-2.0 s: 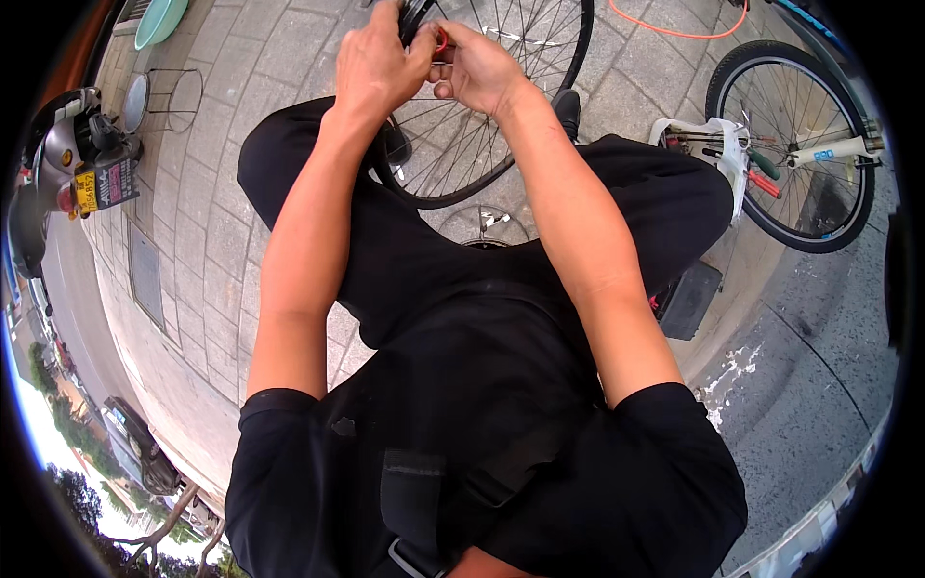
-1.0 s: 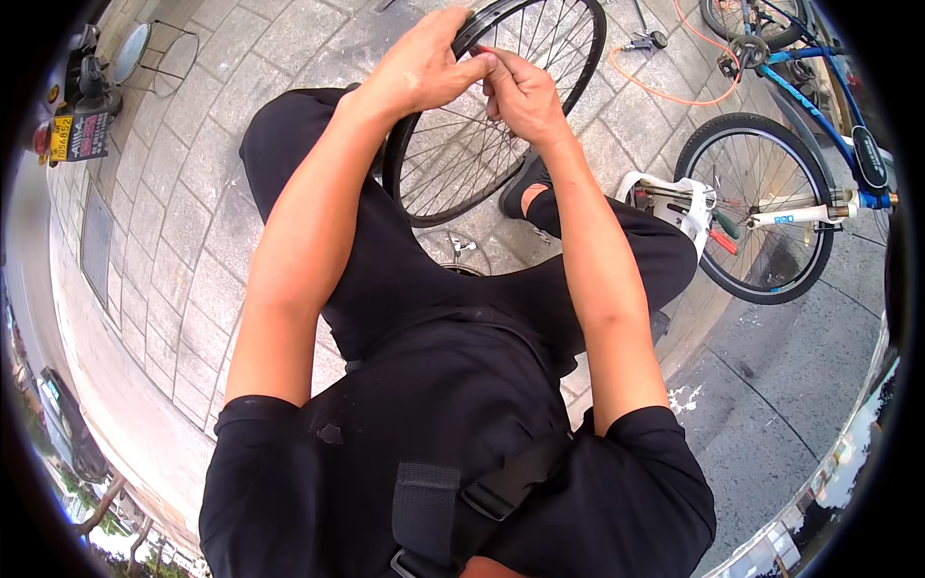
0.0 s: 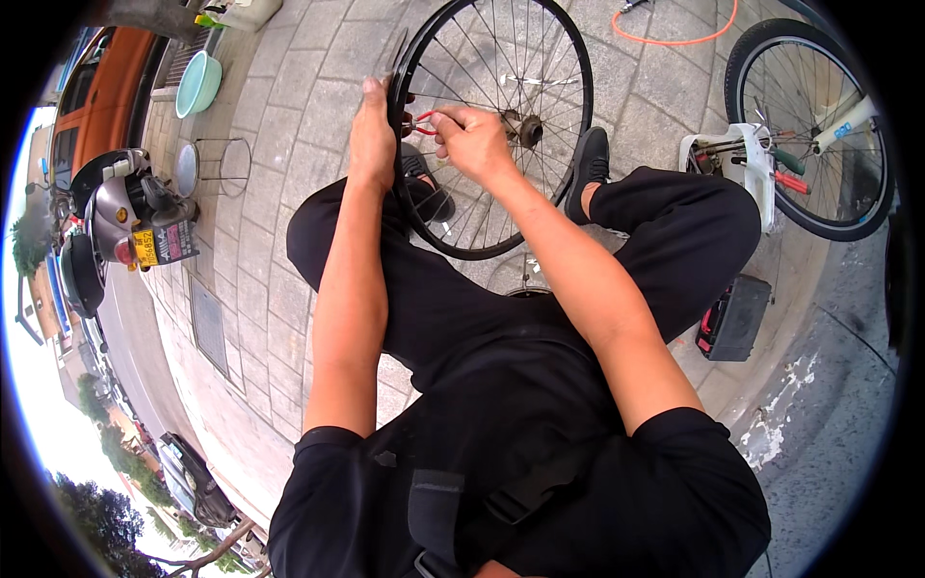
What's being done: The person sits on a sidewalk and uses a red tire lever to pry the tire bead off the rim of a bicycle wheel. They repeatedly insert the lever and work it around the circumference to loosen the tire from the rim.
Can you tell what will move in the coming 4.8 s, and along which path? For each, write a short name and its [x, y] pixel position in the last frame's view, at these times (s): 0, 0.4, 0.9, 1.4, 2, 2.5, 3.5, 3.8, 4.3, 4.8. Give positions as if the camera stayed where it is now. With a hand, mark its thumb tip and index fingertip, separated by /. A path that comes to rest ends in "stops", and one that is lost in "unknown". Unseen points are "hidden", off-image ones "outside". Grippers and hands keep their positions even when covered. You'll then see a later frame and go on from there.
black spoked bicycle wheel rim: [494, 123] [498, 123] [509, 119] [522, 122] [515, 124] [515, 122] [521, 121] [519, 120] [509, 122] [507, 121]
small red hand tool (tire lever): [423, 123] [424, 123] [428, 120] hidden hidden hidden hidden hidden hidden [449, 116]
left hand: [370, 80]/[401, 81] [377, 78]/[406, 80] [405, 81]/[413, 73] [442, 101]/[418, 75] [431, 133]/[402, 101] [431, 130]/[406, 102] [446, 125]/[422, 100] [441, 125]/[416, 101] [450, 119]/[421, 96] [436, 111]/[411, 100]
right hand: [435, 117]/[430, 119] [437, 113]/[425, 120] [436, 110]/[423, 118] [433, 101]/[436, 109] [425, 116]/[431, 123] [451, 118]/[432, 123] [450, 108]/[445, 126] [451, 109]/[448, 125] [458, 106]/[450, 121] [450, 126]/[441, 117]

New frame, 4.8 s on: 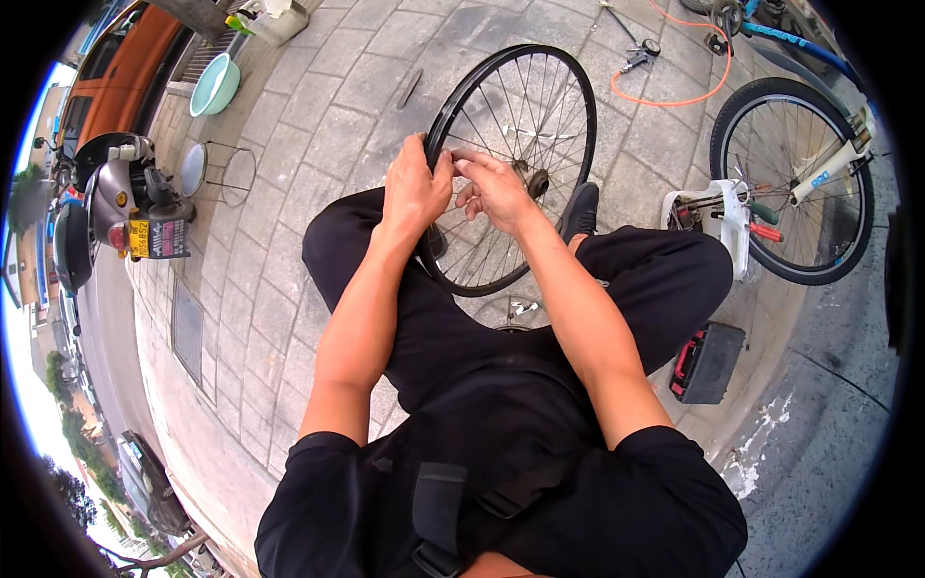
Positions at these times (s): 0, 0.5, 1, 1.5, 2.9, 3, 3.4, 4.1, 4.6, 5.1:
black spoked bicycle wheel rim: [509, 169] [502, 163] [491, 164] [498, 160] [486, 171] [479, 178] [483, 176] [490, 183] stops
small red hand tool (tire lever): [457, 159] [450, 145] [442, 132] [449, 133] hidden hidden hidden hidden hidden hidden
left hand: [447, 153]/[425, 140] [434, 168]/[418, 138] [417, 158]/[402, 135] [422, 158]/[412, 128] [448, 144]/[426, 122] [446, 145]/[425, 123] [451, 144]/[431, 120] [466, 144]/[444, 120] [468, 141]/[450, 125] [472, 149]/[453, 125]
right hand: [457, 168]/[449, 159] [448, 151]/[446, 144] [448, 135]/[453, 133] [455, 139]/[459, 139] [458, 146]/[460, 129] [455, 156]/[454, 133] [455, 155]/[453, 129] [467, 141]/[463, 138] [486, 134]/[470, 137] [484, 128]/[488, 143]

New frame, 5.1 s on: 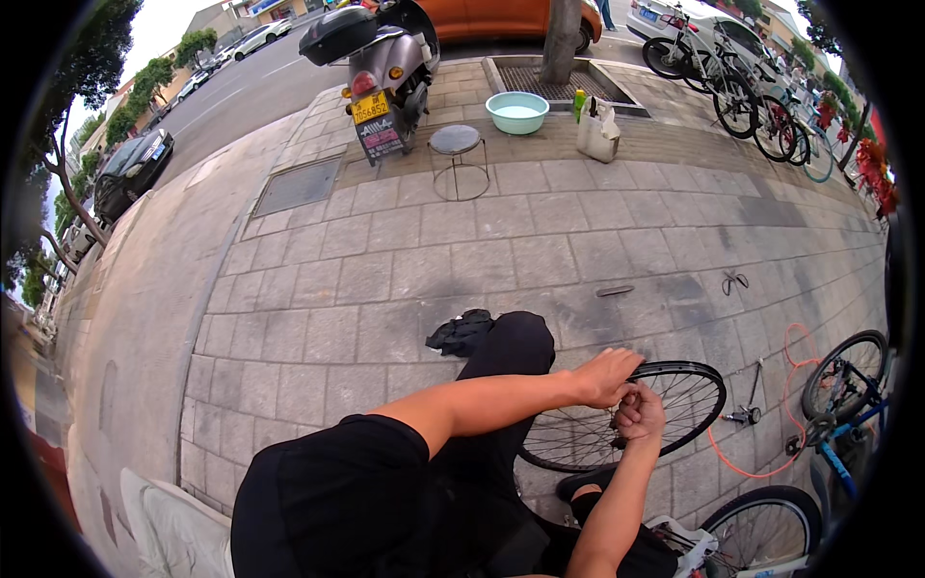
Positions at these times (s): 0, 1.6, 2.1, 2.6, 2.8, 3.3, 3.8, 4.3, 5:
small red hand tool (tire lever): hidden [645, 384] [641, 364] [617, 365] [616, 366] hidden hidden hidden hidden
left hand: [633, 386]/[641, 363] [634, 380]/[635, 359] [611, 361]/[619, 336] [612, 366]/[623, 343] [611, 362]/[621, 341] [619, 357]/[614, 336] [630, 370]/[629, 350] stops
right hand: [643, 379]/[636, 389] [659, 378]/[648, 376] [657, 362]/[646, 363] [628, 369]/[619, 365] [626, 370]/[617, 364] [626, 363]/[617, 359] [621, 379]/[634, 367] [631, 374]/[628, 374] [629, 379]/[635, 373]

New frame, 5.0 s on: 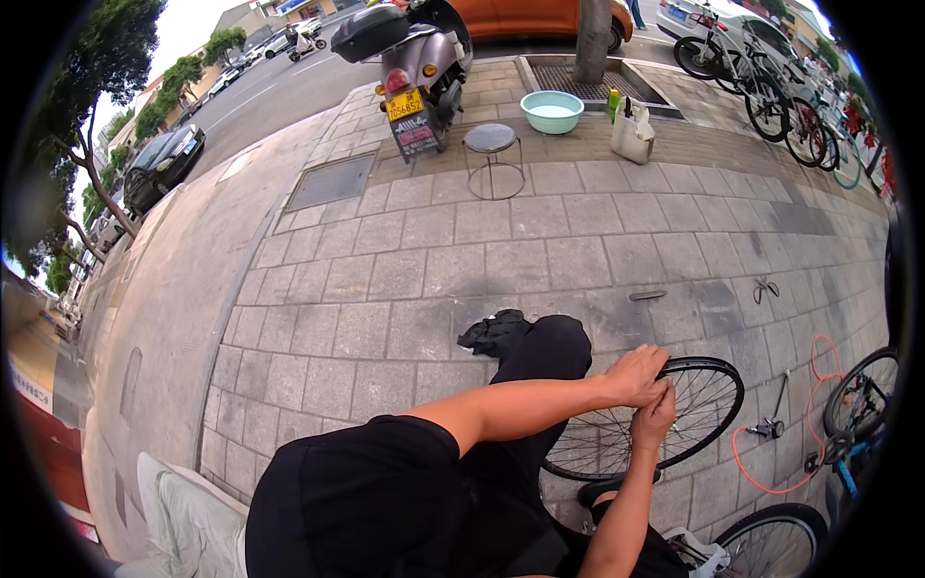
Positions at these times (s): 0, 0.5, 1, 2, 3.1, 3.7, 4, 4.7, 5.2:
black spoked bicycle wheel rim: [642, 419] [644, 418] [646, 420] [648, 422] [662, 416] [659, 415] [661, 417] [663, 424] [668, 432]
right hand: [658, 385]/[663, 379] [666, 378]/[655, 384] [647, 390]/[663, 378] [658, 390]/[656, 379] [680, 389]/[671, 390] [668, 386]/[671, 378] [674, 387]/[667, 385] stops

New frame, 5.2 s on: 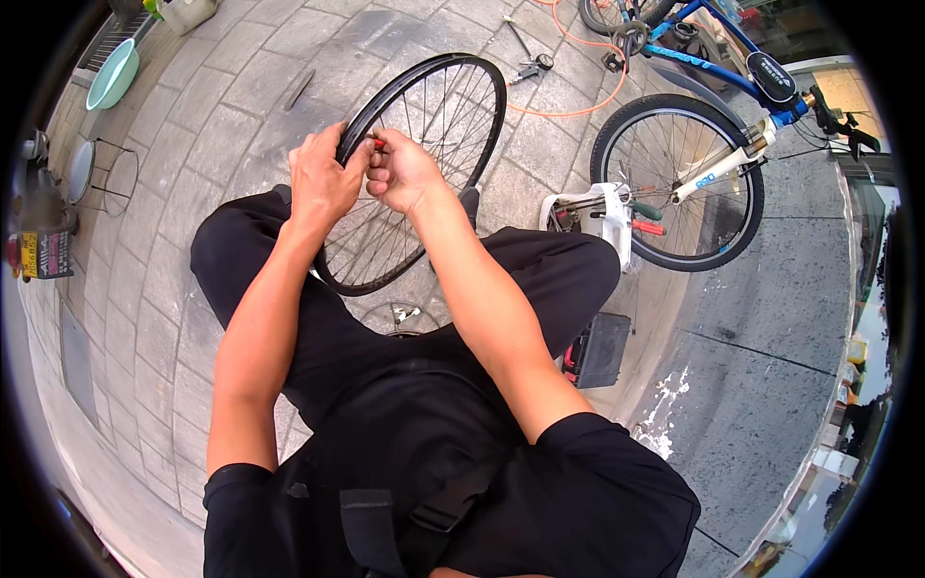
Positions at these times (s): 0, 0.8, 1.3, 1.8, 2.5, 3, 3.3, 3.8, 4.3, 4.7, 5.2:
small red hand tool (tire lever): [379, 144] [374, 149] [371, 144] [367, 139] [370, 115] [343, 150] [343, 146] [343, 149] hidden hidden hidden
left hand: [368, 145]/[346, 128] [364, 141]/[339, 127] [361, 140]/[338, 127] [363, 141]/[343, 122] [331, 165]/[322, 148] [334, 164]/[327, 140] [341, 160]/[334, 140] [338, 161]/[328, 141] [351, 169]/[342, 142] [360, 160]/[343, 135] [358, 155]/[338, 126]
right hand: [377, 131]/[369, 141] [387, 131]/[364, 146] [379, 133]/[367, 145] [369, 133]/[366, 142] [381, 104]/[373, 119] [356, 148]/[349, 144] [353, 146]/[344, 141] [354, 144]/[343, 142] [353, 141]/[352, 146] [357, 137]/[357, 138] [364, 132]/[361, 141]

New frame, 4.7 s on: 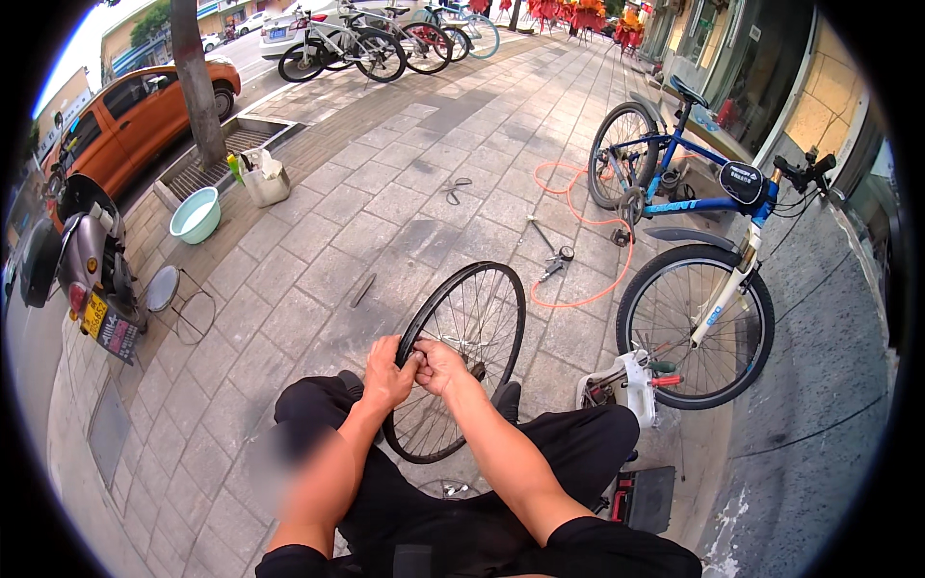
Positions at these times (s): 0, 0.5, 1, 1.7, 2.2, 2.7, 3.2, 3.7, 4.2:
right hand: [414, 341]/[415, 342] [420, 338]/[417, 345] [429, 341]/[419, 351] [420, 340]/[419, 345] [425, 342]/[422, 350] [432, 335]/[428, 344] stops

